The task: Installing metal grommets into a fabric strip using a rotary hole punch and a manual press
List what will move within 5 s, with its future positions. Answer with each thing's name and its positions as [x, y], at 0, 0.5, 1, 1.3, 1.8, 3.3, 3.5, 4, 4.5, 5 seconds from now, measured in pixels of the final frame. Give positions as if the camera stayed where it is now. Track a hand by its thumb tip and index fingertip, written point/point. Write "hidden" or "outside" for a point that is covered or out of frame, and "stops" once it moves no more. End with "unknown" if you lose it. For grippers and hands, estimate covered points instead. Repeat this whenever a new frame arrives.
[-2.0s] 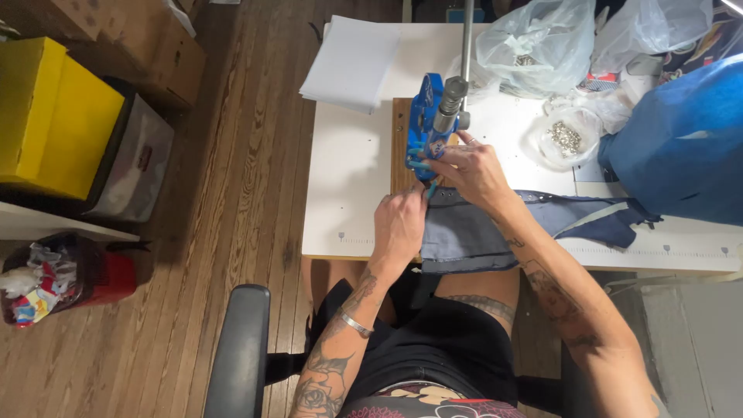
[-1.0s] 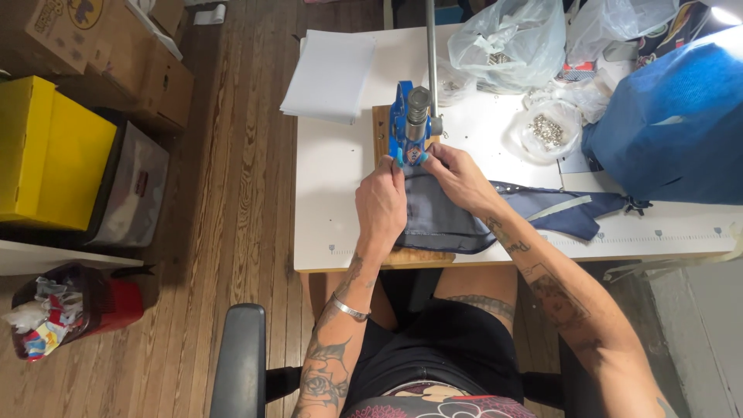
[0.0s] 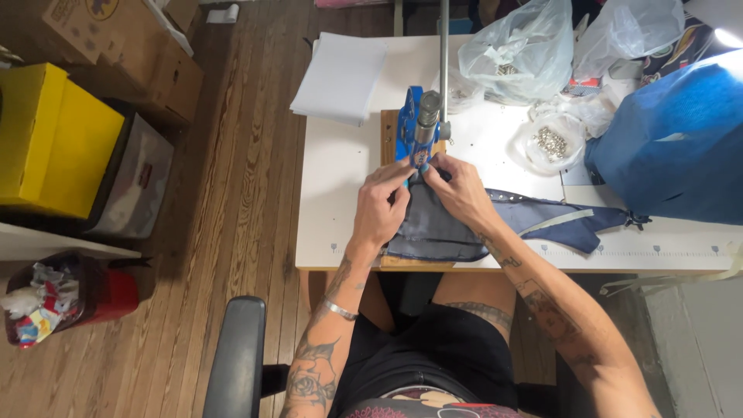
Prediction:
left hand: [403, 182]/[418, 166] [419, 173]/[411, 163] [418, 175]/[410, 166] [418, 178]/[407, 168] [419, 178]/[409, 170] [415, 178]/[406, 171] stops
right hand: [425, 165]/[429, 178] [434, 168]/[435, 180] [453, 117]/[462, 126] [447, 121]/[450, 120] [447, 117]/[449, 119] [455, 124]/[457, 122] [450, 113]/[454, 115] [412, 167]/[421, 168] [421, 174]/[424, 173] [406, 173]/[416, 172]

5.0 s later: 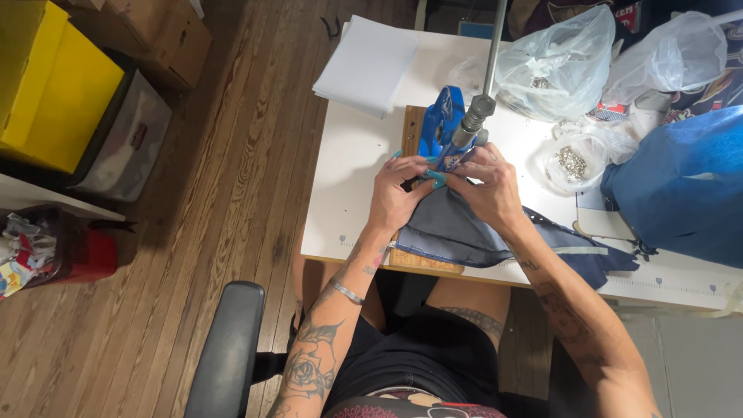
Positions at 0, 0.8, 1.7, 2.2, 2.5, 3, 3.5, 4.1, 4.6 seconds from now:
navy blue fabric strip: [485, 235] [488, 235] [499, 231] [477, 223] [493, 230] [491, 221] [493, 234] [491, 225] [561, 233]
metal lever of the blue grommet press: [496, 42] [496, 42] [496, 126] [497, 198] [516, 151] [493, 46] stops
left hand: [437, 176]/[434, 165] [440, 181]/[436, 167] [438, 184]/[437, 168] [436, 184]/[435, 170] [436, 180]/[434, 166] [429, 180]/[427, 159] [416, 211]/[399, 195] [436, 223]/[423, 216] [489, 251]/[476, 270]

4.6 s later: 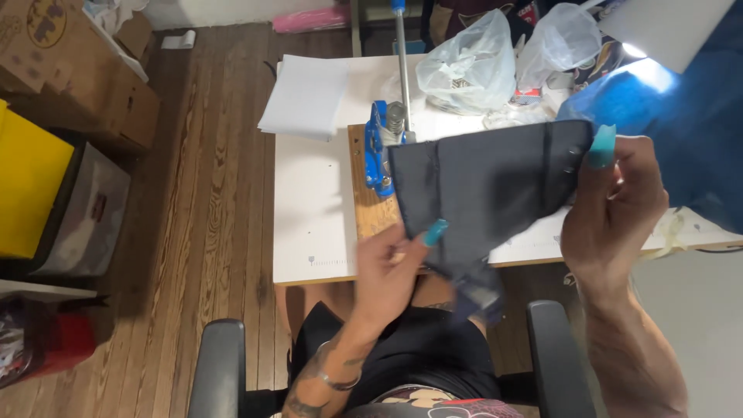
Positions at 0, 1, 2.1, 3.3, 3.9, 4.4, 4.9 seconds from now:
navy blue fabric strip: [482, 203] [400, 266] [387, 222] stops
rotary hole punch with yellow handles: [585, 207] [585, 207] [585, 207] [585, 207] [585, 207] [602, 226] [608, 269]
left hand: [430, 234]/[424, 253] [391, 278]/[401, 258] [296, 225]/[296, 221] [439, 237]/[441, 253] [441, 232]/[436, 254] [434, 240]/[443, 251] [519, 312]/[527, 269]
right hand: [599, 149]/[587, 166] [448, 240]/[446, 239] [493, 216]/[502, 223] [534, 221]/[538, 215] [637, 245]/[646, 245] [573, 237]/[603, 244] [654, 308]/[654, 302]

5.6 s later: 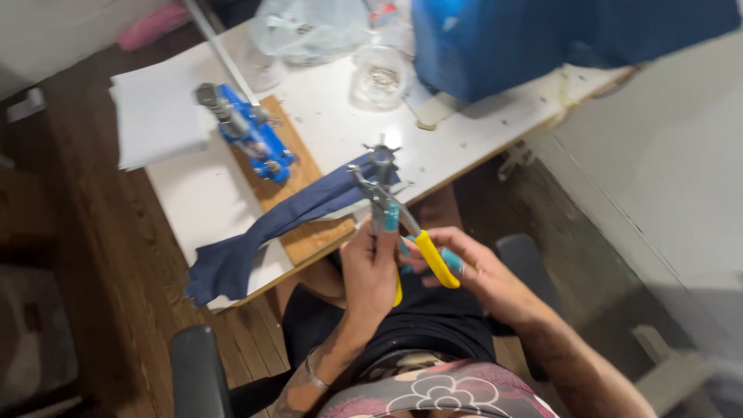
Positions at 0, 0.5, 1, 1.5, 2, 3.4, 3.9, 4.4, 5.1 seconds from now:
rotary hole punch with yellow handles: [401, 218] [432, 238] [436, 246] [427, 235] [426, 231] [427, 232] [426, 231] [430, 232] [423, 232]
left hand: [391, 224]/[400, 248] [414, 232]/[425, 246] [374, 222]/[375, 209] [359, 225]/[362, 212] [360, 195]/[373, 201] [361, 204]/[384, 226] [361, 204]/[384, 225] [359, 200]/[383, 225] [357, 199]/[385, 225]
right hand: [447, 266]/[418, 240] [430, 291]/[420, 248] [420, 285]/[409, 273] [421, 266]/[417, 256] [420, 259]/[415, 253] [418, 257]/[416, 261] [416, 255]/[416, 260] [417, 251]/[419, 267] [411, 261]/[412, 259]

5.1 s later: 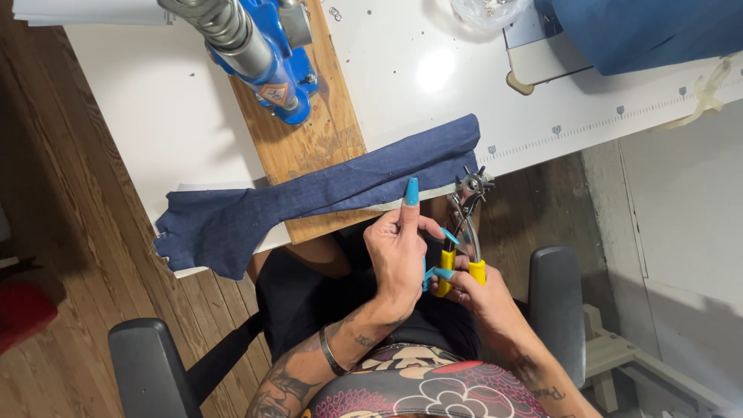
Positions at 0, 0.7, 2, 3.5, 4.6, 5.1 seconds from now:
navy blue fabric strip: [323, 192] [322, 193] [336, 193] [332, 195] [343, 175] [320, 129]
rotary hole punch with yellow handles: [466, 232] [462, 234] [468, 230] [463, 233] [517, 186] [498, 174]
left hand: [409, 193]/[438, 239] [409, 193]/[438, 238] [410, 199]/[437, 237] [404, 195]/[440, 234] [317, 205]/[274, 182] [226, 151]/[175, 153]
right hand: [446, 274]/[447, 270] [449, 279]/[436, 280] [437, 271]/[435, 272] [441, 266]/[440, 279] [485, 219]/[477, 238] [464, 209]/[467, 224]

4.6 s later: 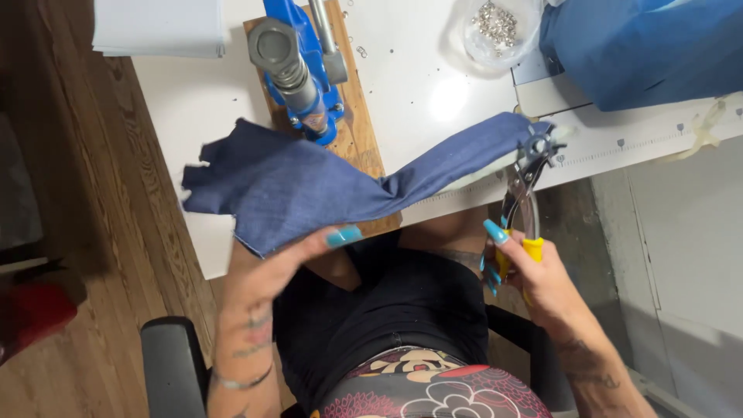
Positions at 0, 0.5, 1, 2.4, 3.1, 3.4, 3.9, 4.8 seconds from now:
navy blue fabric strip: [366, 192] [348, 151] [365, 164] [364, 168] [365, 169] [363, 169] [360, 169] [391, 159]
rotary hole punch with yellow handles: [522, 209] [505, 198] [476, 225] [471, 241] [476, 238] [471, 243] [461, 241] [487, 238]
left hand: [343, 216]/[305, 195] [270, 167]/[227, 166] [325, 250]/[312, 251] [413, 220]/[421, 181] [411, 224]/[418, 179] [409, 228]/[417, 179] [409, 230]/[416, 178] [417, 222]/[425, 171]
right hand: [492, 238]/[485, 255] [473, 228]/[475, 242] [455, 246]/[450, 266] [458, 270]/[440, 272] [457, 260]/[461, 282] [449, 274]/[441, 279] [442, 273]/[433, 275] [469, 258]/[471, 280]

